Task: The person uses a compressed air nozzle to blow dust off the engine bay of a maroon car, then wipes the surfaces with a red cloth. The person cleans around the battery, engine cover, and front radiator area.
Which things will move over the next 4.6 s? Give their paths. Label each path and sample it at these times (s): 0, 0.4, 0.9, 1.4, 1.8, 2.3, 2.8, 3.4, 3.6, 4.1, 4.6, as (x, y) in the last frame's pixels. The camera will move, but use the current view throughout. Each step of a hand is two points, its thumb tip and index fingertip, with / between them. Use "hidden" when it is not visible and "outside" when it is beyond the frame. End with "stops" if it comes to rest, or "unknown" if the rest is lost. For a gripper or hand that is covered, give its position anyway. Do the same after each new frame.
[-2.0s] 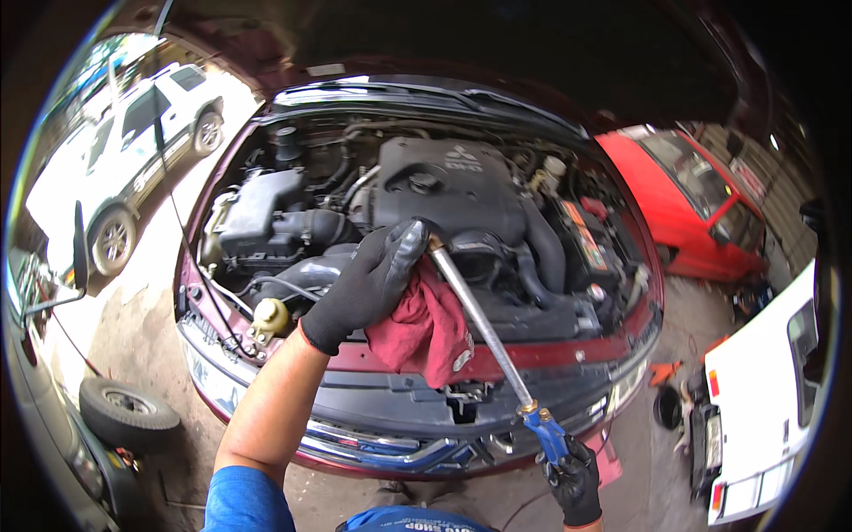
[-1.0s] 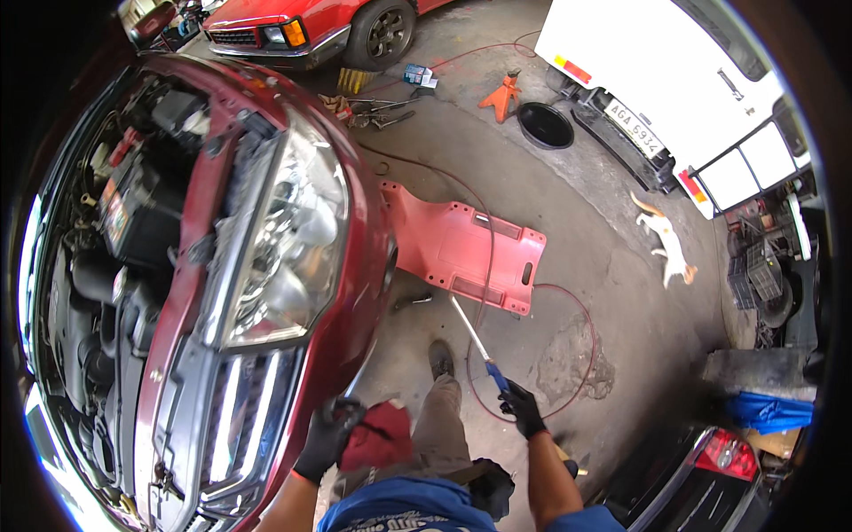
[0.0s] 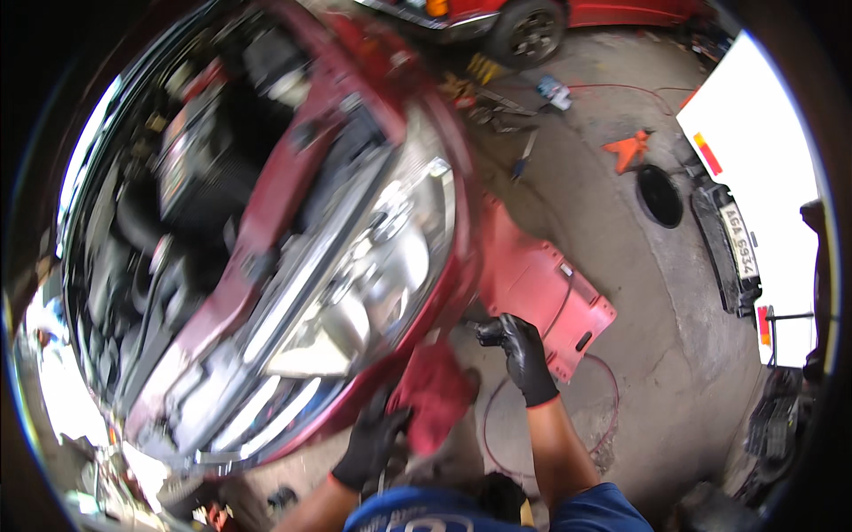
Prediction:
red cloth: (431, 394) (269, 452) (113, 411) (120, 373) (160, 408) (82, 219) (101, 251) (108, 267) (100, 252) (90, 270) (106, 251)
left hand: (403, 421)/(404, 392) (241, 481)/(222, 443) (103, 443)/(107, 435) (85, 396)/(79, 382) (117, 379)/(129, 379) (139, 422)/(131, 417) stops
right hand: (498, 323)/(489, 318) (319, 419)/(310, 404) (103, 333)/(106, 302) (146, 244)/(156, 221) (181, 398)/(178, 368) (92, 242)/(93, 219) (116, 283)/(103, 258) (119, 280)/(108, 265) (100, 254)/(96, 240) (92, 286)/(95, 275) (100, 257)/(106, 233)

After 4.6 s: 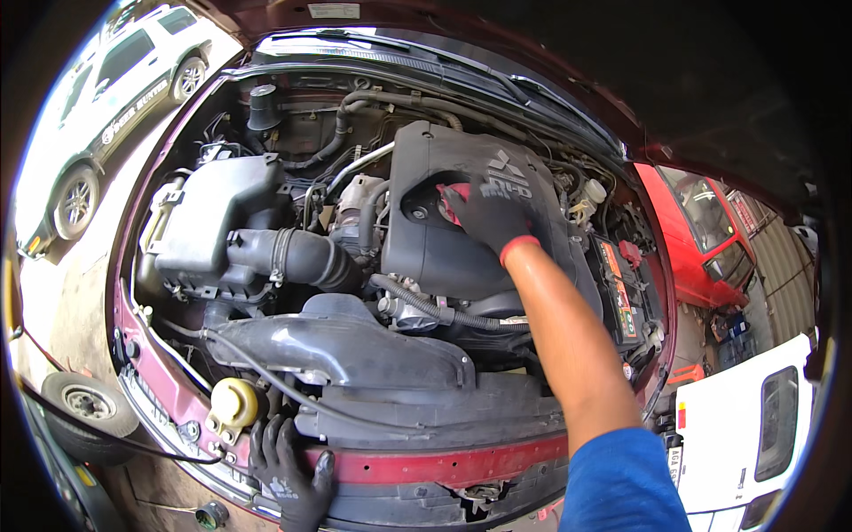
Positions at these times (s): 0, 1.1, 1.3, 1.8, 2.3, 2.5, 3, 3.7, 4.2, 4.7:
red cloth: (455, 203) (507, 225) (422, 257) (528, 261) (535, 231) (451, 182) (428, 161) (488, 149) (397, 143) (466, 146)
right hand: (448, 197)/(472, 190) (485, 253)/(486, 225) (422, 304)/(410, 278) (503, 298)/(494, 276) (526, 217)/(526, 194) (442, 187)/(437, 165) (441, 155)/(438, 136) (477, 152)/(468, 140) (381, 150)/(389, 144) (453, 148)/(447, 146)

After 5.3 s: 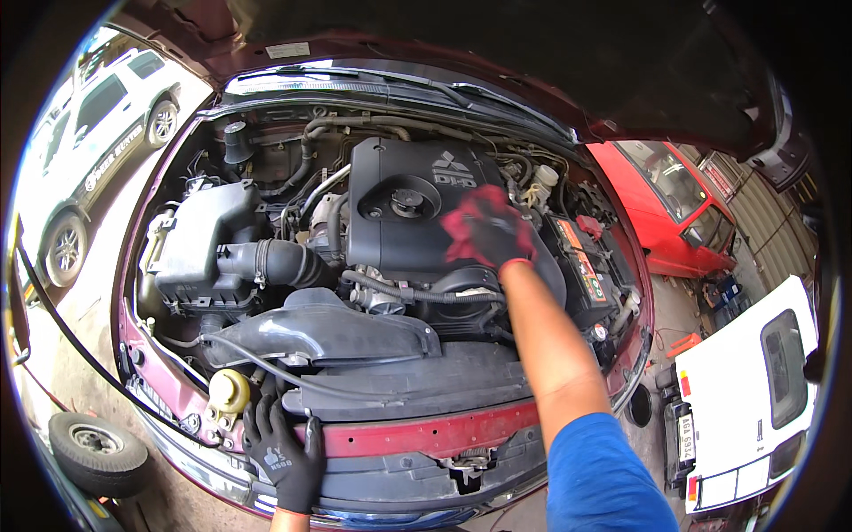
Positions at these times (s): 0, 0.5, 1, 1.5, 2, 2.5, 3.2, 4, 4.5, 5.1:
red cloth: (479, 223) (439, 248) (506, 228) (317, 310) (379, 331) (403, 330) (471, 348) (393, 375) (361, 361) (262, 322)
left hand: (311, 426)/(274, 402) (311, 426)/(273, 400) (306, 425)/(272, 403) (311, 428)/(270, 397) (202, 453)/(179, 433) (202, 432)/(184, 419) (181, 416)/(167, 403) (191, 417)/(174, 407) (176, 408)/(164, 392) (185, 412)/(169, 395)
right hand: (458, 227)/(462, 210) (447, 271)/(425, 243) (501, 237)/(485, 221) (267, 343)/(268, 311) (362, 319)/(358, 302) (391, 335)/(386, 313) (449, 363)/(456, 344) (390, 399)/(390, 379) (354, 382)/(365, 357) (273, 339)/(273, 316)

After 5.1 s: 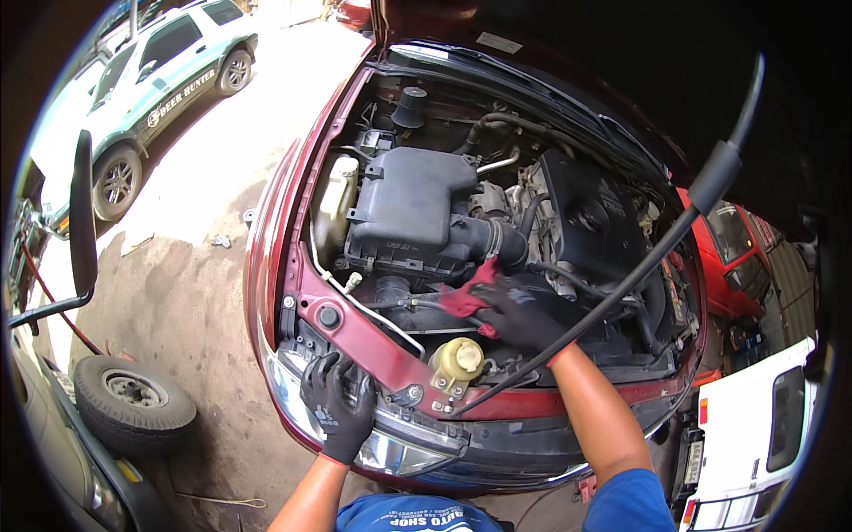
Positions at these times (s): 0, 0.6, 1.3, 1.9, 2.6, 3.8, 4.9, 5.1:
red cloth: (469, 294) (458, 187) (395, 165) (371, 226) (450, 169) (469, 241) (463, 168) (473, 168)
left hand: (368, 381)/(348, 361) (370, 387)/(347, 367) (371, 388)/(347, 369) (371, 385)/(347, 368) (371, 391)/(347, 369) (367, 365)/(348, 339) (469, 170)/(442, 169) (478, 167)/(461, 167)
right hand: (483, 311)/(479, 291) (471, 227)/(469, 199) (391, 213)/(382, 182) (380, 266)/(353, 251) (462, 180)/(456, 164) (473, 237)/(474, 224) (521, 398)/(555, 394) (525, 399)/(560, 393)

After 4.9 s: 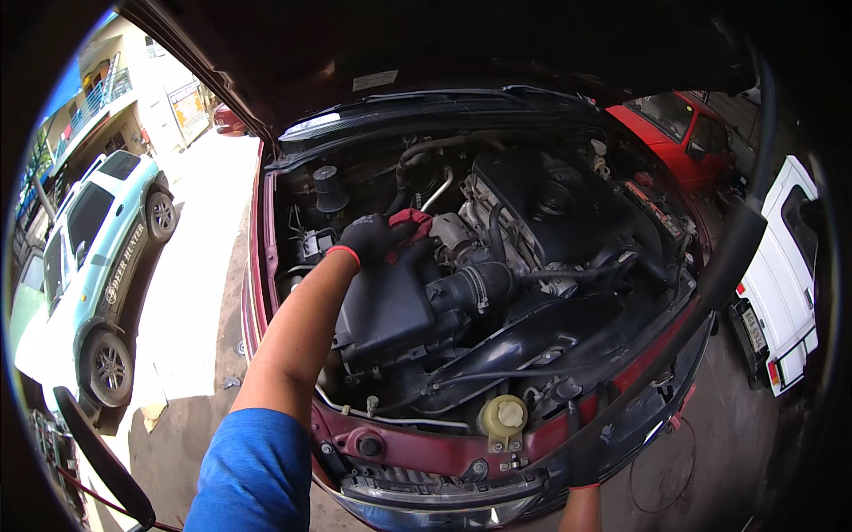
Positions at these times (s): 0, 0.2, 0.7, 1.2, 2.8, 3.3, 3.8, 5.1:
red cloth: (409, 226) (418, 221) (350, 248) (446, 270) (681, 425) (722, 337) (677, 186) (624, 218)
left hand: (415, 227)/(390, 237) (423, 220)/(407, 225) (353, 254)/(344, 246) (452, 293)/(438, 266) (623, 457)/(632, 436) (717, 333)/(713, 335) (643, 376)/(634, 380) (642, 394)/(629, 399)
right hand: (574, 406)/(603, 386) (578, 406)/(606, 385) (573, 407)/(602, 385) (572, 406)/(601, 386) (700, 390)/(689, 390) (731, 316)/(721, 307) (679, 202)/(675, 193) (629, 221)/(625, 216)

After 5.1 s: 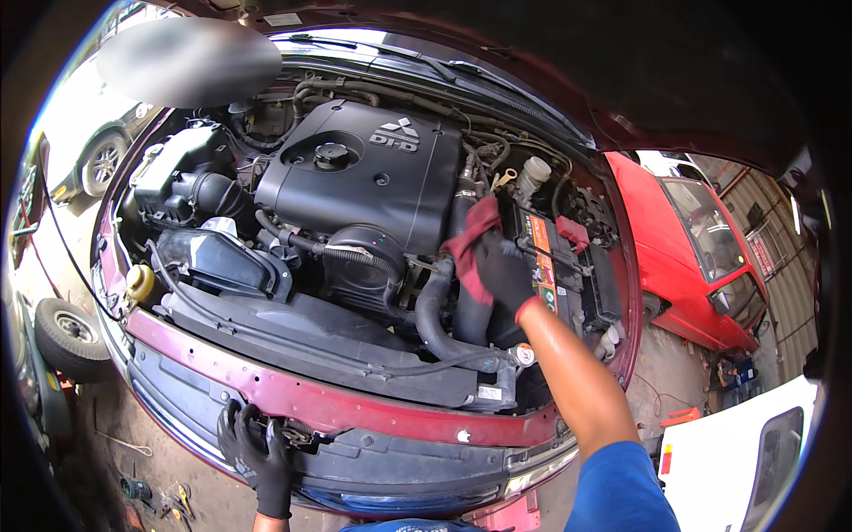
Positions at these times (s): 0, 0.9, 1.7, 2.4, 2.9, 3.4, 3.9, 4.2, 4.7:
red cloth: (473, 242) (463, 317) (590, 276) (595, 304) (591, 257) (586, 244) (589, 305) (587, 243) (602, 287)
left hand: (272, 426)/(248, 409) (265, 425)/(248, 410) (252, 422)/(237, 418) (259, 420)/(239, 411) (252, 421)/(234, 412) (249, 424)/(232, 416) (251, 424)/(234, 417) (244, 424)/(231, 418) (259, 417)/(239, 407)
right hand: (476, 250)/(481, 243) (485, 325)/(477, 288) (592, 297)/(590, 276) (587, 326)/(603, 306) (586, 283)/(596, 263) (586, 259)/(592, 246) (595, 330)/(594, 311) (575, 267)/(573, 257) (598, 304)/(603, 302)

